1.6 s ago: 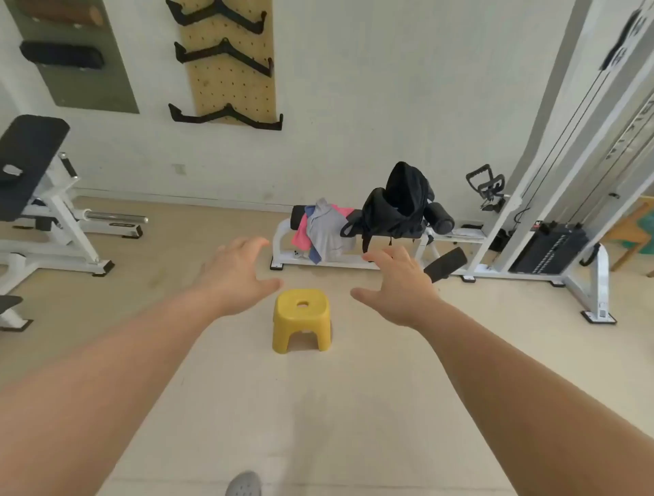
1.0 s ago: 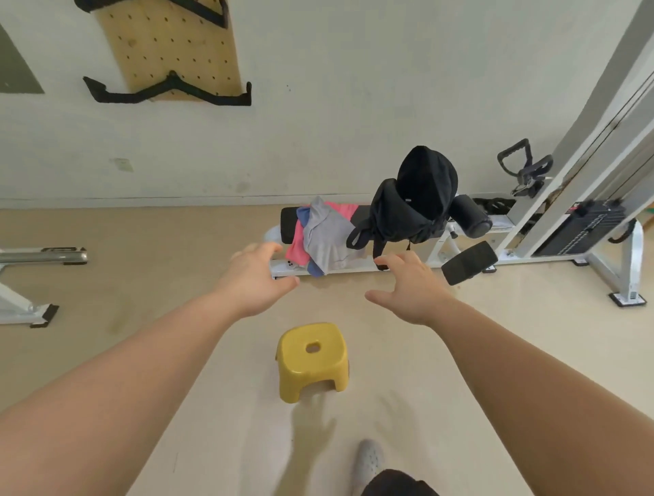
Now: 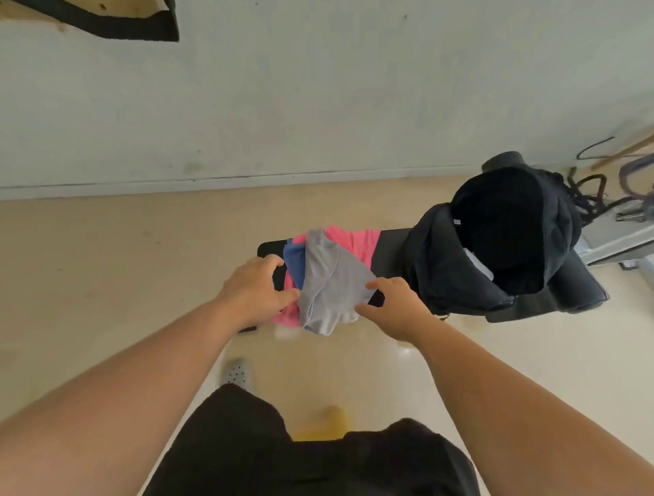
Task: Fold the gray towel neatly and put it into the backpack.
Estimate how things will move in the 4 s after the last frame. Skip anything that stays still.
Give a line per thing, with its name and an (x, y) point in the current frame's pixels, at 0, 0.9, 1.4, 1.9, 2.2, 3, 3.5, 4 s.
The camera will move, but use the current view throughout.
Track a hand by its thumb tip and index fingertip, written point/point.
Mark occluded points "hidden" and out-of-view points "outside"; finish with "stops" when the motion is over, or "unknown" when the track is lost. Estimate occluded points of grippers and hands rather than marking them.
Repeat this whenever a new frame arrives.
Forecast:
gray towel: (333, 282) (324, 280) (324, 285) (324, 308) (321, 313) (310, 321) (318, 284) (313, 276)
left hand: (297, 290)/(280, 263) (322, 288)/(311, 280) (303, 295)/(298, 299) (314, 294)/(311, 288) (310, 294)/(307, 286) (292, 321)/(275, 324) (300, 254)/(287, 264) (310, 223)/(295, 213)
right hand: (355, 305)/(367, 284) (328, 272)/(323, 264) (336, 261)/(332, 257) (332, 296)/(328, 272) (325, 289)/(326, 293) (359, 322)/(359, 320) (365, 251)/(365, 250) (365, 229)/(374, 221)

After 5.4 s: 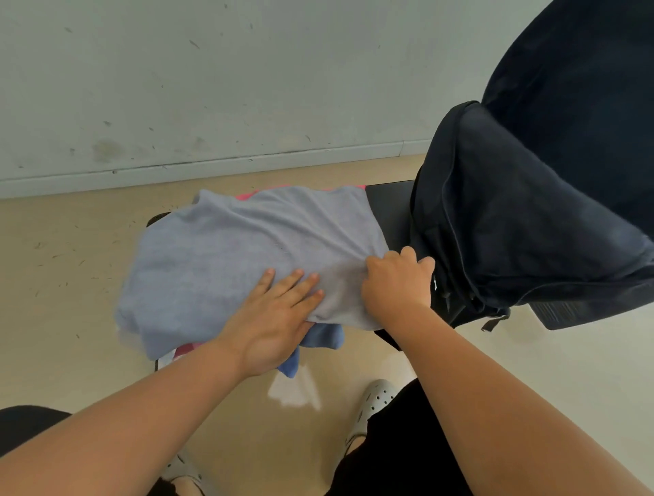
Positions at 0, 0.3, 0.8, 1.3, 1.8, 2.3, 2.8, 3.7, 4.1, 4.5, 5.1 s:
gray towel: (261, 266) (247, 265) (249, 264) (241, 269) (210, 267) (228, 272) (224, 270) (207, 271) (264, 254) (279, 267) (276, 260)
left hand: (308, 321)/(317, 295) (248, 296)/(234, 264) (111, 291)/(128, 300) (112, 296)/(106, 315) (71, 302)/(49, 286) (123, 323)/(112, 330) (96, 336)/(75, 347) (136, 277)/(136, 273) (289, 265)/(291, 265) (215, 270)/(212, 275) (195, 313)/(180, 324)
right hand: (378, 275)/(376, 279) (274, 274)/(283, 246) (159, 306)/(166, 260) (156, 307)/(165, 263) (97, 281)/(63, 262) (140, 277)/(165, 286) (115, 242)/(131, 241) (169, 183)/(150, 152) (285, 187)/(269, 160) (263, 224)/(270, 197) (175, 249)/(194, 240)

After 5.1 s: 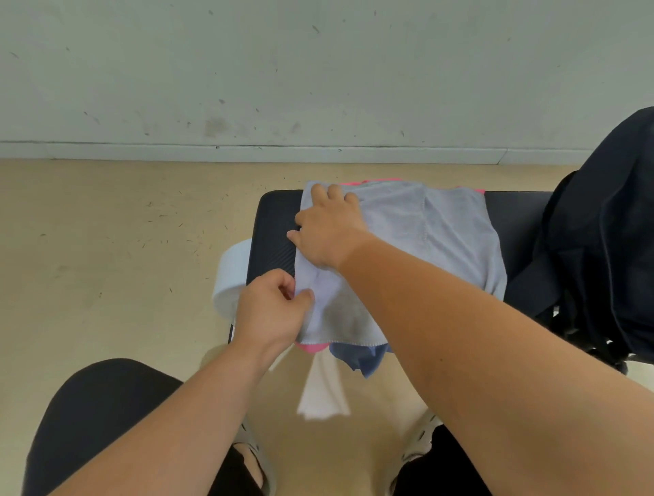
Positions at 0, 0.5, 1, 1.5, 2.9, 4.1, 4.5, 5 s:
gray towel: (388, 256) (380, 260) (336, 253) (338, 264) (374, 249) (386, 263) (372, 265) (368, 269)
left hand: (304, 294)/(291, 302) (304, 304)/(294, 319) (225, 288)/(218, 287) (317, 301)/(300, 294) (457, 283)/(442, 302) (396, 244)/(381, 227) (350, 217)/(327, 186) (321, 197)/(312, 171)
right hand: (291, 227)/(305, 221) (278, 227)/(300, 219) (213, 222)/(237, 196) (347, 231)/(361, 202) (442, 193)/(436, 153) (439, 220)/(445, 202) (443, 198)/(435, 193) (434, 198)/(422, 189)

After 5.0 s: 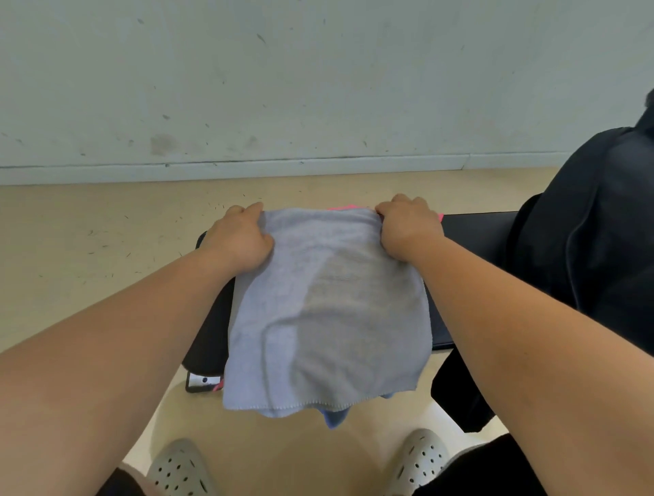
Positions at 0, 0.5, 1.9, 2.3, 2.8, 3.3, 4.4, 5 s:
gray towel: (327, 309) (328, 308) (260, 495) (286, 483) (296, 345) (307, 255) (304, 302) (301, 307)
left hand: (268, 233)/(257, 203) (259, 218)/(256, 222) (10, 367)/outside (100, 360)/(102, 359) (188, 262)/(190, 256) (210, 154)/(215, 149) (189, 353)/(202, 341) (211, 350)/(208, 364)
right hand: (394, 226)/(381, 215) (400, 208)/(394, 209) (493, 381)/(501, 378) (466, 360)/(457, 380) (408, 260)/(388, 260) (394, 167)/(384, 164) (412, 335)/(398, 341) (379, 336)/(393, 324)

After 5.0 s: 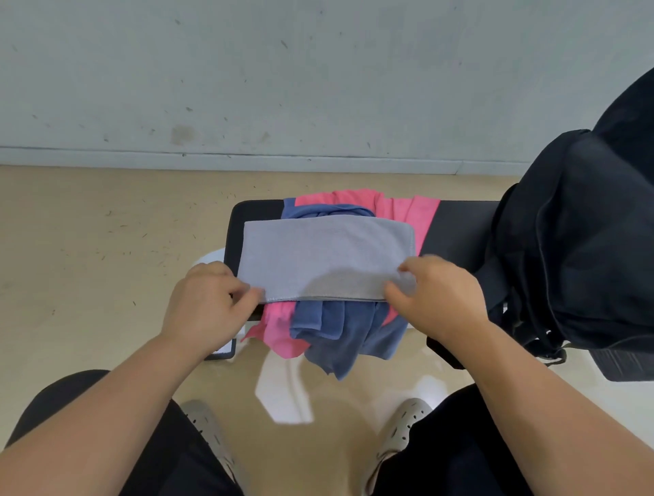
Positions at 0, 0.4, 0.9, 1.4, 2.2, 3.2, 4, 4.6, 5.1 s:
gray towel: (327, 259) (335, 261) (332, 262) (332, 260) (374, 259) (380, 261) (374, 265) (344, 238) (342, 267)
left hand: (256, 286)/(248, 303) (290, 265)/(257, 235) (272, 241)/(258, 258) (268, 249)/(261, 244) (363, 218)/(374, 203) (387, 267)/(359, 222) (365, 276)/(335, 284) (316, 214)/(303, 200) (333, 272)/(320, 239)
right hand: (389, 282)/(400, 277) (314, 259)/(332, 221) (315, 259)/(336, 217) (313, 261)/(336, 219) (414, 227)/(403, 228) (390, 253)/(384, 221) (365, 244)/(372, 229) (371, 229)/(373, 223) (359, 273)/(349, 208)

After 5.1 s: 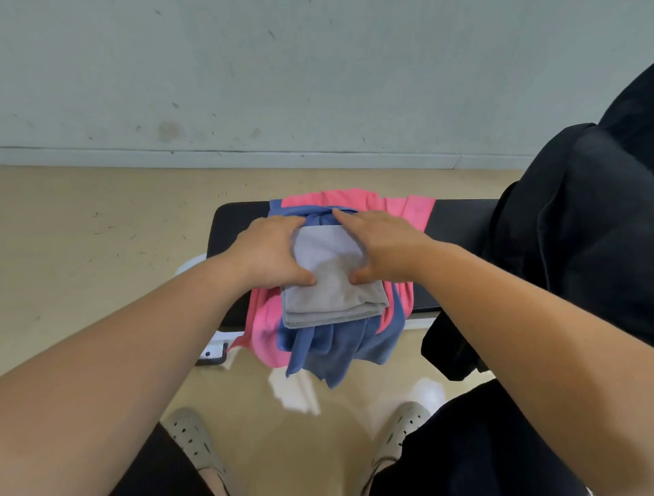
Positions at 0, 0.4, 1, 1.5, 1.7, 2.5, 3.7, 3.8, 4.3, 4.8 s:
gray towel: (330, 274) (331, 259) (329, 275) (324, 274) (323, 276) (588, 182) outside outside (554, 240) (511, 246)
black backpack: (580, 220) (580, 220) (580, 220) (580, 220) (580, 220) (580, 220) (577, 239) (576, 242) (575, 237) (580, 237)
left hand: (318, 282)/(306, 245) (307, 249)/(298, 238) (324, 317)/(316, 257) (316, 258)/(310, 226) (315, 265)/(310, 233) (506, 202)/(498, 145) (488, 322)/(531, 284) (484, 340)/(532, 286) (493, 345)/(552, 304) (473, 344)/(535, 303)
right hand: (348, 280)/(338, 210) (352, 249)/(359, 226) (341, 276)/(353, 269) (330, 264)/(341, 225) (325, 269)/(333, 234) (596, 189)/(633, 137) outside outside (560, 233)/(581, 212) (507, 268)/(520, 216)

